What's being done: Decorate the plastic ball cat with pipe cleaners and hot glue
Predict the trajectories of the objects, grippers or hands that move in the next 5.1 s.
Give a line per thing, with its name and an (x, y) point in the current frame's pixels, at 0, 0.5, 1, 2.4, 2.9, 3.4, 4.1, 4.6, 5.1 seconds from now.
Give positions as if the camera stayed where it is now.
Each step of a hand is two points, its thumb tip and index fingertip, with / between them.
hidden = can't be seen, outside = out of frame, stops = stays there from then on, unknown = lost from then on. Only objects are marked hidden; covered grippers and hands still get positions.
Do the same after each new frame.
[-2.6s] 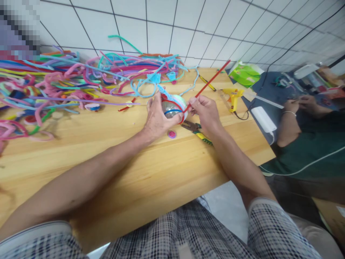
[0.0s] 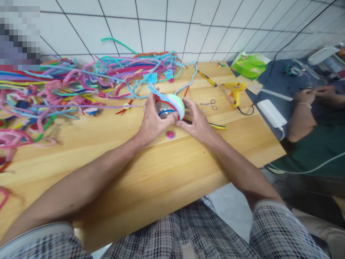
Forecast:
right hand: (173, 124)/(178, 99) (196, 126)/(196, 117) (207, 104)/(205, 105) (181, 117)/(183, 118) (179, 117)/(184, 119) stops

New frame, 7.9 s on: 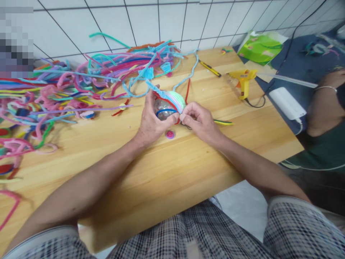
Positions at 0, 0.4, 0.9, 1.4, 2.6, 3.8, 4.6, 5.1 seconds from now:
plastic ball cat with blue ears: (169, 107) (169, 106) (169, 106) (170, 107) (170, 108) (172, 108) (165, 92) (162, 93)
small metal scissors: hidden hidden hidden hidden (188, 126) (218, 104) stops
right hand: (176, 115)/(184, 118) (176, 116)/(185, 117) (176, 117)/(185, 119) (176, 117)/(184, 119) (178, 118)/(184, 119) (176, 130)/(176, 92) (169, 107)/(169, 86) (192, 94)/(197, 77)

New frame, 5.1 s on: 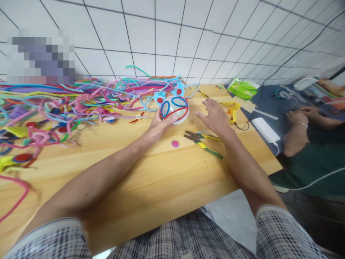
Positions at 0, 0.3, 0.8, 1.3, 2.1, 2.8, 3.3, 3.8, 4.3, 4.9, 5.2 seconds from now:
plastic ball cat with blue ears: (174, 110) (178, 114) (178, 117) (180, 119) (179, 119) (171, 108) (173, 107) (161, 120) (162, 122) (164, 123) (165, 124)
yellow and green pliers: (201, 141) (201, 141) (201, 141) (201, 141) (201, 141) (201, 141) (200, 143) (206, 135) stops
left hand: (178, 115)/(170, 103) (183, 123)/(174, 107) (181, 122)/(175, 109) (182, 125)/(175, 109) (181, 123)/(175, 112) (178, 116)/(166, 102) (180, 115)/(169, 99) (165, 129)/(155, 110) (168, 136)/(157, 117) (171, 138)/(156, 118) (171, 138)/(157, 120)
right hand: (194, 114)/(198, 102) (185, 121)/(185, 108) (183, 122)/(184, 112) (184, 123)/(186, 114) (186, 123)/(185, 114) (193, 127)/(192, 119) (198, 145)/(198, 136) (194, 133)/(193, 120) (195, 101)/(192, 101) (172, 134)/(172, 118) (172, 133)/(172, 119)

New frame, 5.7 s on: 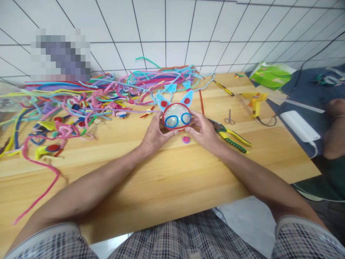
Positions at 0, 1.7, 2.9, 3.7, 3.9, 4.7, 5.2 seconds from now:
plastic ball cat with blue ears: (177, 117) (179, 113) (168, 92) (175, 102) (179, 106) (180, 111) (184, 115)
yellow and green pliers: (224, 132) hidden (203, 126) (179, 130) (175, 132) (193, 127) (193, 128)
left hand: (179, 132)/(165, 111) (178, 129)/(168, 109) (174, 92)/(167, 88) (168, 99)/(179, 99) (178, 109)/(182, 104) (187, 125)/(173, 106) (189, 130)/(174, 106)
right hand: (184, 129)/(186, 111) (201, 121)/(201, 112) (207, 127)/(204, 125) (177, 120)/(177, 112) (181, 117)/(183, 108) (191, 121)/(187, 115) (187, 130)/(189, 106)

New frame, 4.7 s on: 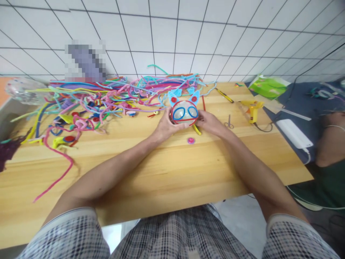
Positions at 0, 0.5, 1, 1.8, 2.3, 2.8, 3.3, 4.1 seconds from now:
right hand: (194, 123)/(190, 118) (190, 131)/(193, 110) (190, 130)/(192, 114) (189, 130)/(192, 110) (189, 130)/(192, 111) (188, 130)/(192, 113) stops

